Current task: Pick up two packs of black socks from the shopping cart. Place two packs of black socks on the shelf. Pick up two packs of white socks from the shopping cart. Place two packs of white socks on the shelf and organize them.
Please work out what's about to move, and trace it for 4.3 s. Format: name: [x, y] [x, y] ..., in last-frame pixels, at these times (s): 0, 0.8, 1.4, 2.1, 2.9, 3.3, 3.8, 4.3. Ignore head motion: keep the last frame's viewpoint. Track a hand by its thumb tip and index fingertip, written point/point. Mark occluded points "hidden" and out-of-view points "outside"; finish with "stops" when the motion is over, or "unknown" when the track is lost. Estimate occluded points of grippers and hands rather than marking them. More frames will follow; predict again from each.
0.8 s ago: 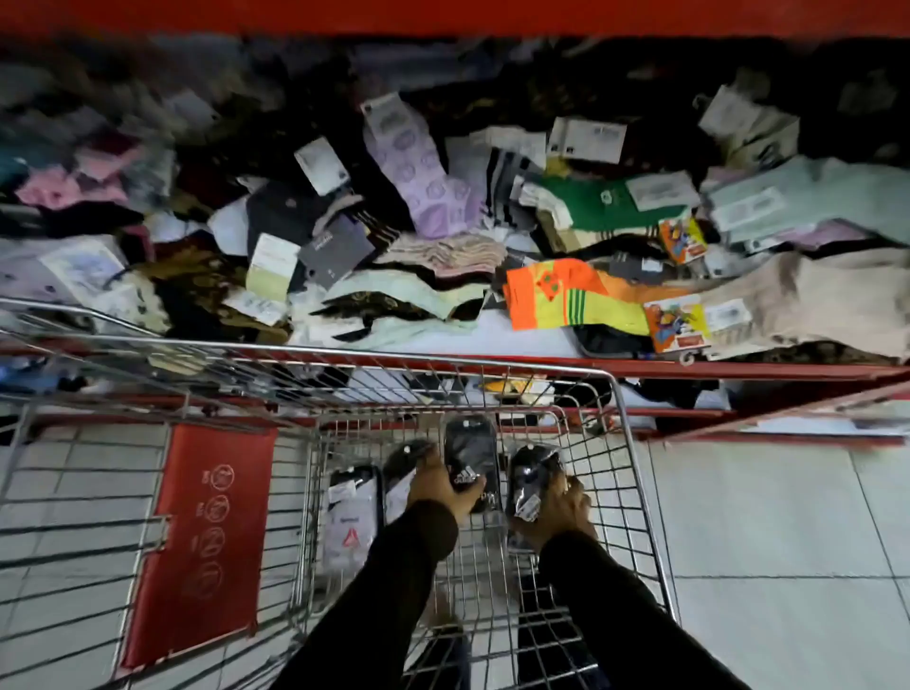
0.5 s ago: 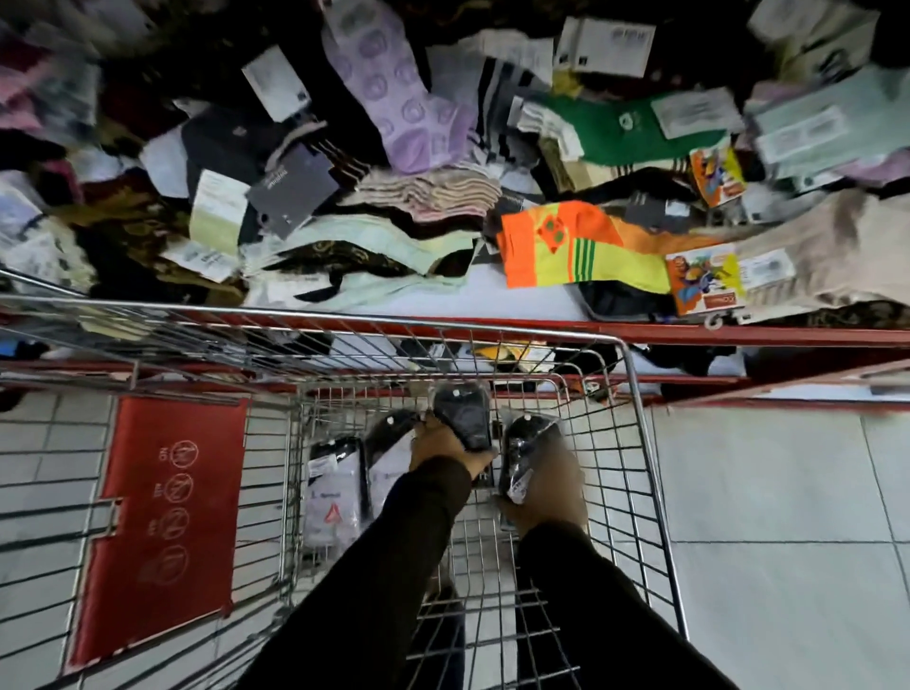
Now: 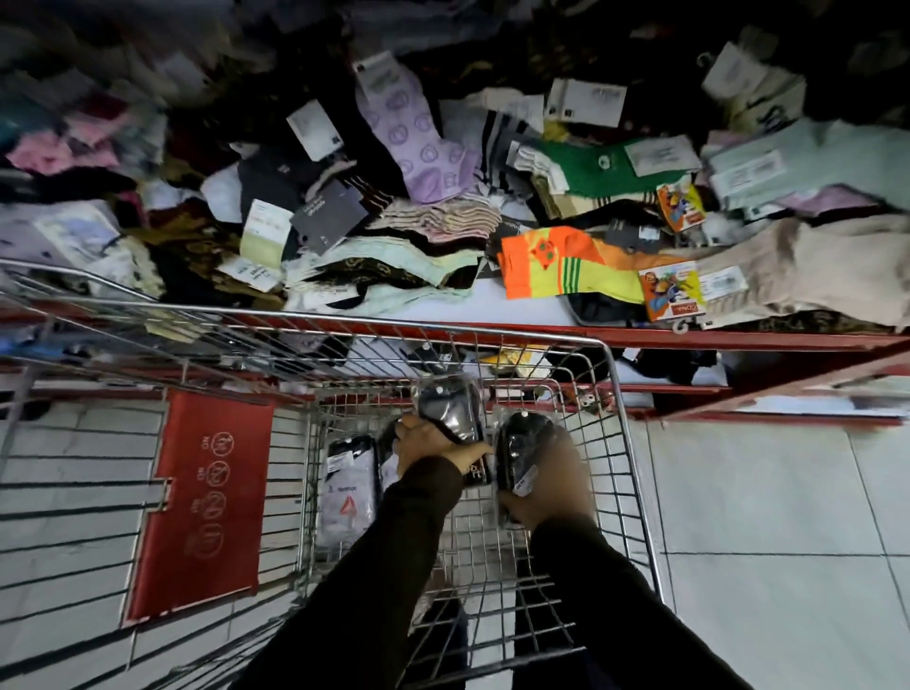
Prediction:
black Adidas sock pack: [454, 415] [371, 178] outside outside stops
black sock pack with barcode sticker: [523, 454] [572, 217] outside outside stops
white Reebok sock pack with sticker: [347, 494] hidden hidden hidden [345, 472] [337, 473] [277, 408] outside
white Reebok sock pack: [390, 458] [390, 458] hidden hidden [397, 454] [405, 449] [397, 397] outside
left hand: [496, 440]/[413, 425] [413, 260]/[204, 135] outside [406, 20]/outside [364, 484]/[341, 478] [362, 494]/[309, 471] [331, 446]/[258, 422] [131, 128]/outside
right hand: [497, 490]/[566, 433] [506, 331]/[695, 156] outside [649, 32]/outside [380, 474]/[410, 430] [379, 486]/[425, 432] [355, 459]/[465, 357] [344, 149]/outside

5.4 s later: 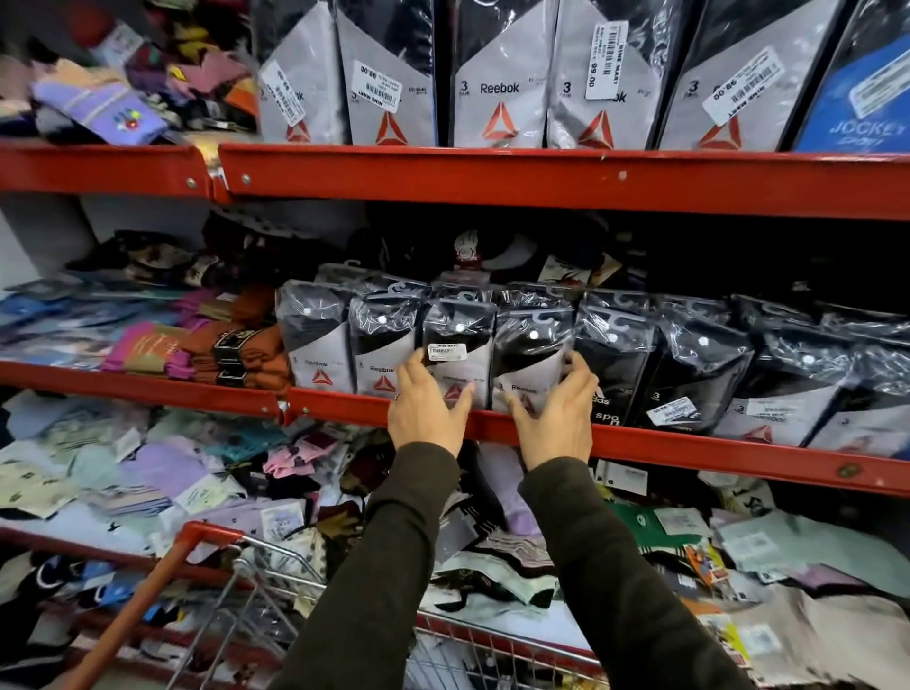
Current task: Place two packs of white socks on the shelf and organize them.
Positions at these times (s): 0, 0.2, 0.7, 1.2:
left hand: [474, 380]/[415, 350] [455, 396]/[400, 337] [460, 369]/[481, 293] [505, 385]/[485, 277]
right hand: [507, 393]/[567, 356] [537, 394]/[590, 346] [531, 371]/[522, 300] [570, 372]/[566, 288]

